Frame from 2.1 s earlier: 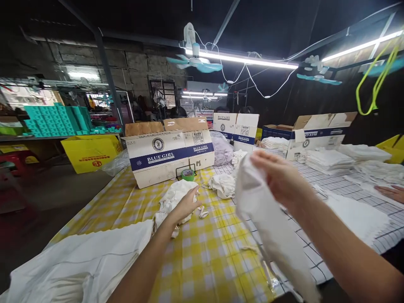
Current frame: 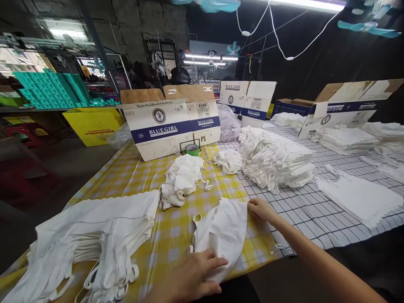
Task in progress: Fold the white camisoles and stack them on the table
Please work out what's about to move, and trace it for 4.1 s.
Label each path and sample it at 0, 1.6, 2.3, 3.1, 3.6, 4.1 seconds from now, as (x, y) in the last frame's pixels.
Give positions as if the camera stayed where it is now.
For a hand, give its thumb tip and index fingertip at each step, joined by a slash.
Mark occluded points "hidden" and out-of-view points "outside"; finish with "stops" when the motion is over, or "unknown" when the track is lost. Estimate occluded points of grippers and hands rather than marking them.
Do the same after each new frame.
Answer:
white camisole: (222, 236) (208, 226) (215, 232) (230, 238) (230, 246) (221, 250)
left hand: (216, 280)/(225, 258) (165, 192)/(169, 207) (186, 237)/(185, 231) (213, 282)/(214, 283) (241, 210)/(245, 199) (212, 201)/(211, 201)
right hand: (249, 205)/(249, 210) (252, 198)/(252, 202) (246, 212)/(244, 209) (261, 206)/(259, 204) outside (249, 282)/(241, 283)

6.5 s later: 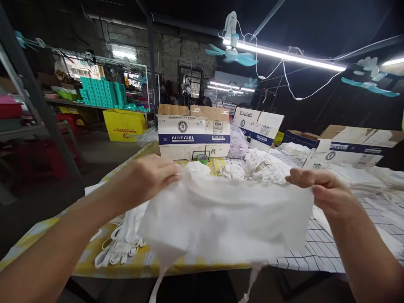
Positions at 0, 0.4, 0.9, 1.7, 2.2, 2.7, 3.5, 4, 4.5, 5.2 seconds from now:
white camisole: (227, 219) (221, 228) (209, 230) (208, 222) (211, 221) (213, 222) (206, 222) (204, 222) (206, 217) (210, 214)
left hand: (173, 182)/(171, 180) (155, 209)/(155, 211) (183, 210)/(181, 213) (187, 230)/(193, 216) (196, 217)/(199, 209) (193, 225)/(196, 210) (239, 233)/(243, 219) unknown

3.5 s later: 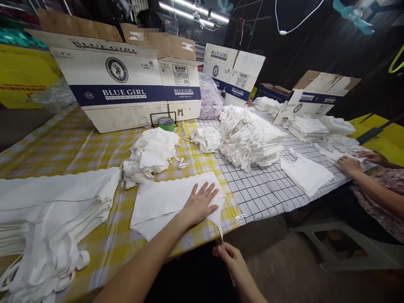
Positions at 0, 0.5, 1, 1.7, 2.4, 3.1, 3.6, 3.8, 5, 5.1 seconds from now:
right hand: (220, 245)/(217, 256) (275, 274)/(281, 288) (317, 249)/(311, 245) (243, 215)/(238, 206) (213, 200)/(209, 200) (210, 196)/(204, 197) (209, 196)/(203, 197) (207, 197)/(201, 199) (236, 248)/(233, 236) (237, 252)/(234, 241)

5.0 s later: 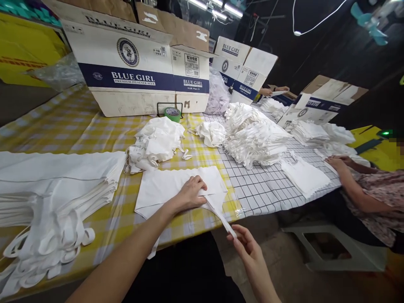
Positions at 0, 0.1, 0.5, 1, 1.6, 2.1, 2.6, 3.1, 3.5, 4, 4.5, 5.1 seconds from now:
white camisole: (179, 189) (179, 189) (185, 191) (184, 194) (183, 194) (183, 200) (181, 211) (183, 201) (185, 200) (185, 194) (184, 190) (181, 195)
left hand: (204, 200)/(207, 190) (203, 205)/(208, 189) (162, 216)/(166, 196) (163, 223)/(167, 202) unknown
right hand: (237, 237)/(233, 226) (236, 241)/(233, 231) (168, 275)/(168, 253) (200, 301)/outside (146, 273)/(143, 269) outside (199, 265)/(193, 293) (212, 230)/(204, 231) (206, 221)/(199, 215) (192, 222)/(181, 221) (186, 204)/(177, 200) (173, 195)/(169, 194)

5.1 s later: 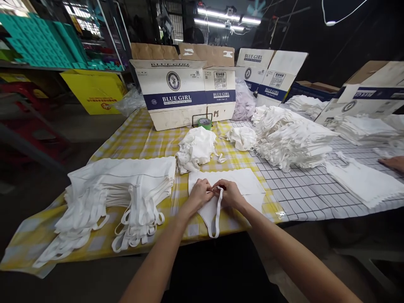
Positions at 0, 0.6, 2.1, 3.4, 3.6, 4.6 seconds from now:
white camisole: (224, 190) (224, 193) (237, 188) (257, 200) (256, 200) (263, 190)
left hand: (215, 191)/(214, 195) (214, 191)/(215, 195) (194, 175)/(186, 176) (201, 230)/(210, 222) (198, 229)/(214, 220) (200, 182)/(197, 183)
right hand: (217, 190)/(213, 189) (221, 192)/(214, 192) (257, 173)/(257, 170) (285, 216)/(279, 214) (290, 218)/(277, 207) (263, 175)/(268, 183)

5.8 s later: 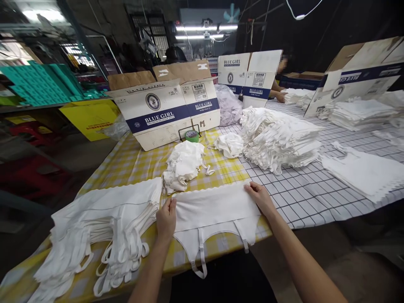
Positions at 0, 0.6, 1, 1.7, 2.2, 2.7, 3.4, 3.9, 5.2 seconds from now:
white camisole: (215, 215) (162, 250) outside (110, 207) (102, 209) stops
white camisole: hidden hidden hidden hidden hidden (170, 168) (213, 199) (214, 208) (220, 194)
left hand: (175, 201)/(176, 203) (66, 265)/(78, 249) unknown
right hand: (247, 186)/(250, 193) (225, 199)/(228, 205) (128, 206)/(136, 216) (153, 184)/(153, 184) (141, 206)/(136, 194) (177, 154)/(178, 160) (226, 150)/(225, 155) (232, 188)/(232, 184) (259, 178)/(260, 175)

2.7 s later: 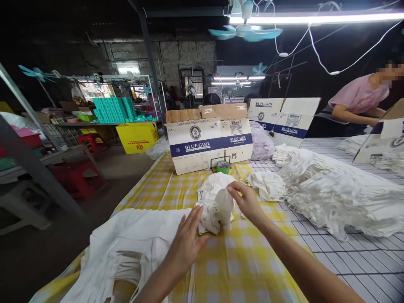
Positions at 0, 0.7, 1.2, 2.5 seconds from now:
white camisole: (221, 205) (283, 265) (261, 270) (278, 253)
left hand: (204, 233)/(202, 208) (246, 250)/(246, 258) (266, 279)/(253, 259) (226, 236)/(223, 228)
right hand: (230, 190)/(228, 197) (300, 201)/(295, 206) (282, 243)/(280, 238) (334, 243)/(334, 240)

